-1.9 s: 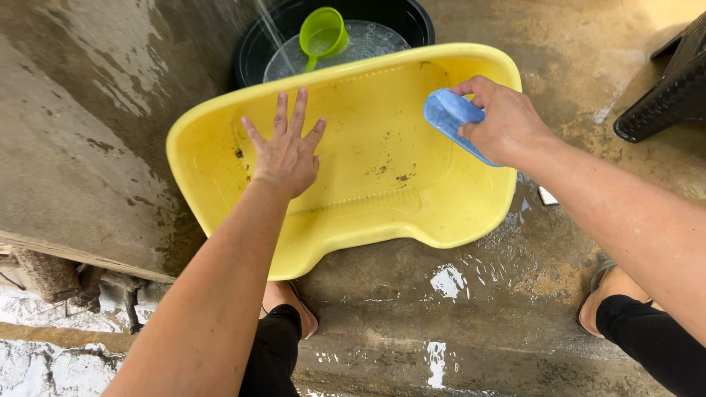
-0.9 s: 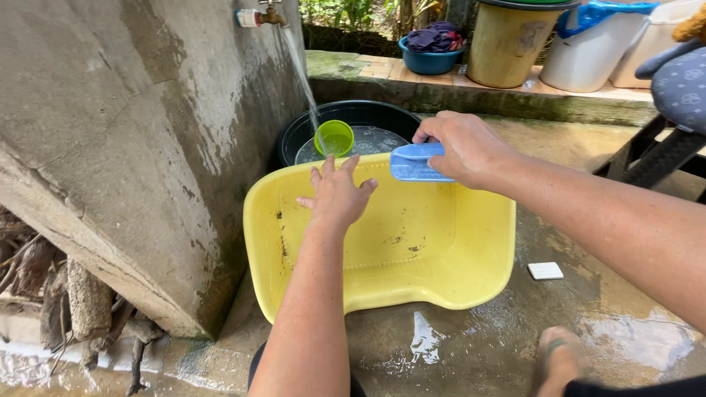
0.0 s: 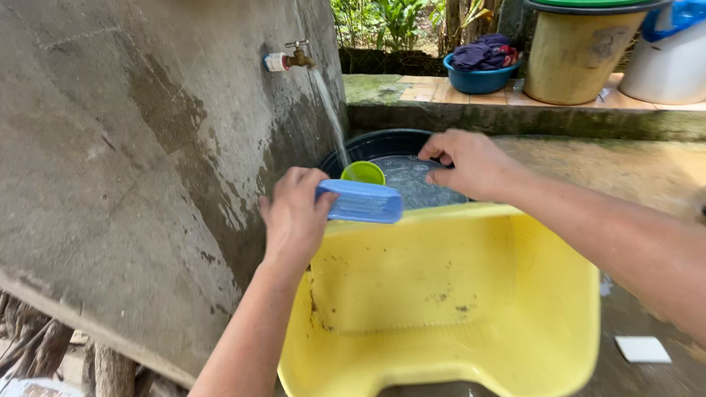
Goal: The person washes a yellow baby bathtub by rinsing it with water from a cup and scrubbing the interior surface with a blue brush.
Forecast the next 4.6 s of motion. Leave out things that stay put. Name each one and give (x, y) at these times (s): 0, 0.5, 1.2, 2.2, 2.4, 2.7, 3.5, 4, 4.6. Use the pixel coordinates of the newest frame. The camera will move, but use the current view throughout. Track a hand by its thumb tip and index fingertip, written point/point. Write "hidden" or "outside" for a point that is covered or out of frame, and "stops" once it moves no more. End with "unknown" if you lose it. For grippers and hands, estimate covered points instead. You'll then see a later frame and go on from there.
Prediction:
blue scrub brush: (360, 202) (335, 182) (351, 188) (353, 186) (354, 192) (357, 199) (350, 172) (320, 236) (267, 249)
green plastic water dipper: (363, 174) (363, 174) (363, 174) (379, 185) (378, 168) (381, 136) (417, 80) (474, 288) (363, 298)
left hand: (334, 195)/(326, 183) (319, 176)/(314, 167) (333, 182)/(332, 173) (334, 177)/(335, 175) (333, 184)/(336, 186) (335, 188)/(336, 190) (333, 172)/(321, 174) (294, 239)/(282, 240) (242, 256)/(233, 256)
right hand: (428, 177)/(426, 153) (421, 217)/(416, 201) (413, 216)/(408, 195) (405, 216)/(424, 220) (408, 204)/(423, 208) (425, 185)/(432, 186) (480, 111)/(489, 115) (561, 243)/(577, 259) (441, 285)/(447, 292)

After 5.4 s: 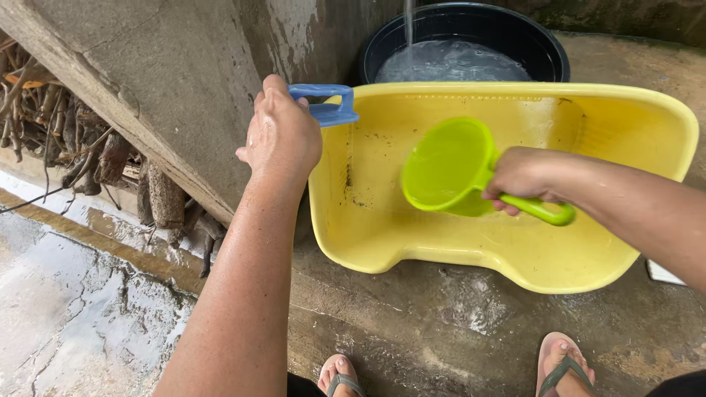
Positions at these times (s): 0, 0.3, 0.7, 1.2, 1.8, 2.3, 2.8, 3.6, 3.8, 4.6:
blue scrub brush: (322, 105) (321, 107) (360, 104) (391, 103) (368, 105) (366, 116) (357, 122) (380, 120) (389, 124) (500, 154)
green plastic water dipper: (452, 168) (424, 161) (521, 174) (560, 174) (504, 146) (467, 175) (463, 174) (531, 192) (529, 199) (655, 223)
left hand: (294, 104)/(290, 101) (295, 105)/(287, 100) (338, 99)/(328, 93) (371, 99)/(362, 87) (349, 97)/(336, 89) (344, 116)/(335, 101) (329, 125)/(325, 110) (352, 117)/(350, 103) (361, 119)/(361, 107) (484, 142)/(475, 136)
right hand: (485, 193)/(491, 201) (453, 171)/(453, 176) (539, 164)/(537, 168) (595, 161)/(589, 168) (510, 175)/(523, 187) (494, 173)/(491, 177) (487, 201)/(494, 207) (559, 211)/(568, 213) (567, 212)/(575, 215) outside

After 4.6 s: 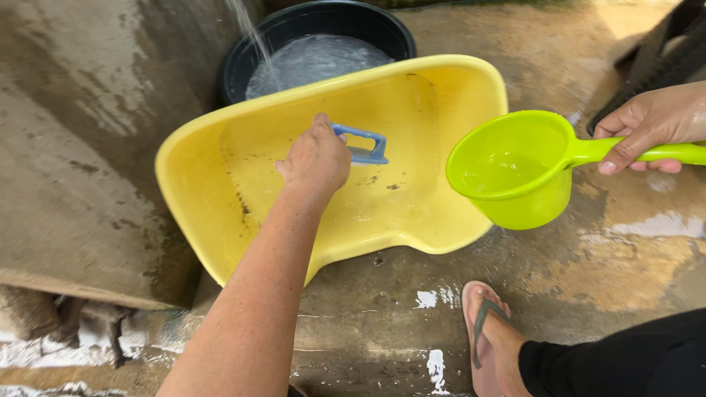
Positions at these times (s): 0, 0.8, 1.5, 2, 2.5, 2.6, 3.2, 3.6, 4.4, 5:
yellow baby bathtub: (342, 171) (342, 171) (342, 171) (342, 171) (342, 171) (307, 179) (318, 210) (290, 230) (301, 294) (302, 330)
blue scrub brush: (360, 144) (453, 154) (420, 128) (365, 124) (286, 148) (277, 154) (260, 203) (250, 242) (244, 343) (239, 351)
green plastic water dipper: (516, 168) (578, 194) (536, 212) (473, 225) stops
left hand: (338, 138)/(331, 134) (435, 151)/(420, 152) (401, 127)/(384, 131) (343, 124)/(326, 128) (263, 149)/(247, 155) (254, 155)/(240, 160) (240, 199)/(227, 199) (222, 235)/(213, 227) (207, 336)/(208, 301) (197, 368)/(209, 305)
right hand: (603, 174)/(609, 162) (588, 227)/(595, 225) (538, 250)/(544, 252) (478, 49)/(486, 10) (337, 122)/(316, 78) (335, 114)/(320, 75) (315, 142)/(298, 117) (260, 221)/(238, 191) (273, 308)/(234, 278) (262, 344)/(213, 319)

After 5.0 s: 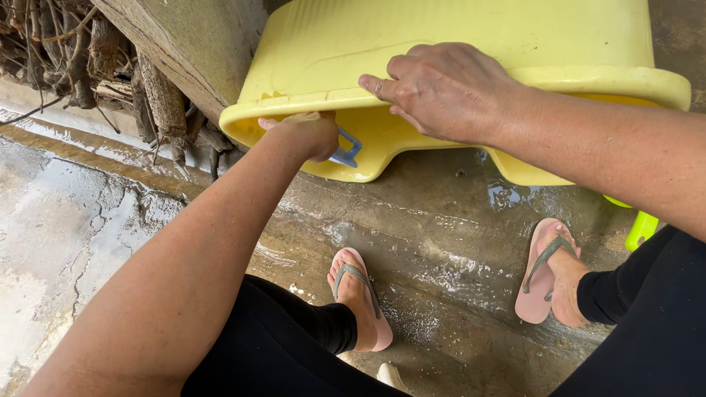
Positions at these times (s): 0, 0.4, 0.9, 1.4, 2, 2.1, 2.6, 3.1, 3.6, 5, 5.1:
yellow baby bathtub: (452, 83) (440, 68) (439, 100) (430, 94) (401, 95) stops
blue scrub brush: (344, 148) (354, 93) (381, 54) (421, 36) outside outside outside (491, 1) (500, 28) outside outside
green plastic water dipper: (638, 221) (638, 221) (638, 221) (638, 221) (638, 221) (638, 221) (599, 107) (635, 52) outside (588, 51) (589, 52)
left hand: (316, 144)/(327, 107) (333, 86)/(331, 65) (364, 43)/(359, 28) (409, 23)/(400, 14) outside outside outside outside/(474, 0) (509, 25)/(496, 26) outside outside
right hand: (396, 111)/(365, 81) (425, 34)/(385, 18) outside (503, 0)/outside (584, 7)/outside (606, 27)/(607, 14) (594, 146)/(597, 165) (615, 109)/(597, 116) outside (579, 90)/(581, 98) (579, 89)/(577, 96)

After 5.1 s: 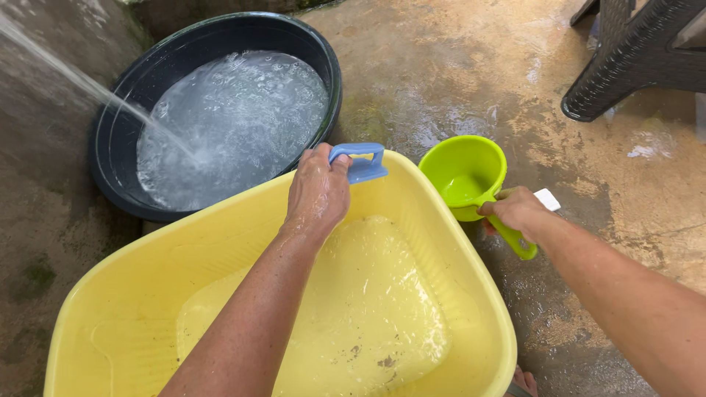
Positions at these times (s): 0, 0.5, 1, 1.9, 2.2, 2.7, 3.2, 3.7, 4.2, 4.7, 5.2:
blue scrub brush: (359, 163) (465, 159) (580, 212) (539, 214) (563, 226) (500, 155) (314, 247) (311, 265) (273, 325) (252, 317) (321, 260)
green plastic water dipper: (466, 179) (477, 188) (477, 188) (477, 188) (477, 188) (477, 188) (477, 188) hidden hidden hidden hidden
left hand: (345, 154)/(337, 162) (451, 148)/(443, 147) (466, 215)/(438, 176) (474, 215)/(450, 175) (473, 217)/(447, 174) (258, 247)/(228, 214) (114, 339)/(85, 326) (111, 370)/(87, 336) (106, 376)/(83, 331) (116, 370)/(85, 331) (107, 371)/(81, 332)
right hand: (479, 209)/(481, 213) (478, 165)/(465, 132) (571, 209)/(601, 197) (530, 230)/(556, 211) (555, 214)/(555, 220) (512, 136)/(505, 147) (307, 248)/(308, 228) (314, 264)/(300, 247) (282, 335)/(266, 318) (256, 314)/(248, 296) (322, 258)/(321, 239)

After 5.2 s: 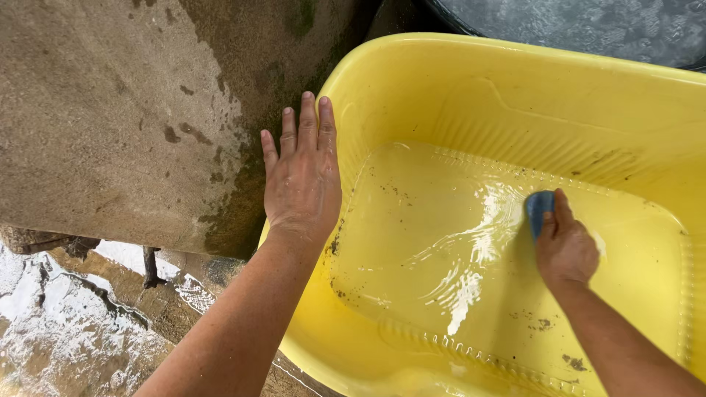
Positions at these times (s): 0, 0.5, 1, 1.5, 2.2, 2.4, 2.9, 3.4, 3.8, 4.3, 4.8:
blue scrub brush: (541, 213) (418, 182) (347, 284) (354, 239) (408, 218) (384, 236) (502, 225) (515, 253) (530, 318) (503, 318) (620, 343)
right hand: (548, 213)/(560, 191) (419, 196)/(411, 171) (356, 278)/(351, 251) (358, 245)/(355, 224) (409, 228)/(417, 206) (390, 252)/(387, 227) (490, 235)/(522, 228) (507, 267)/(539, 269) (536, 341)/(532, 313) (505, 343)/(508, 318) (648, 365)/(621, 332)

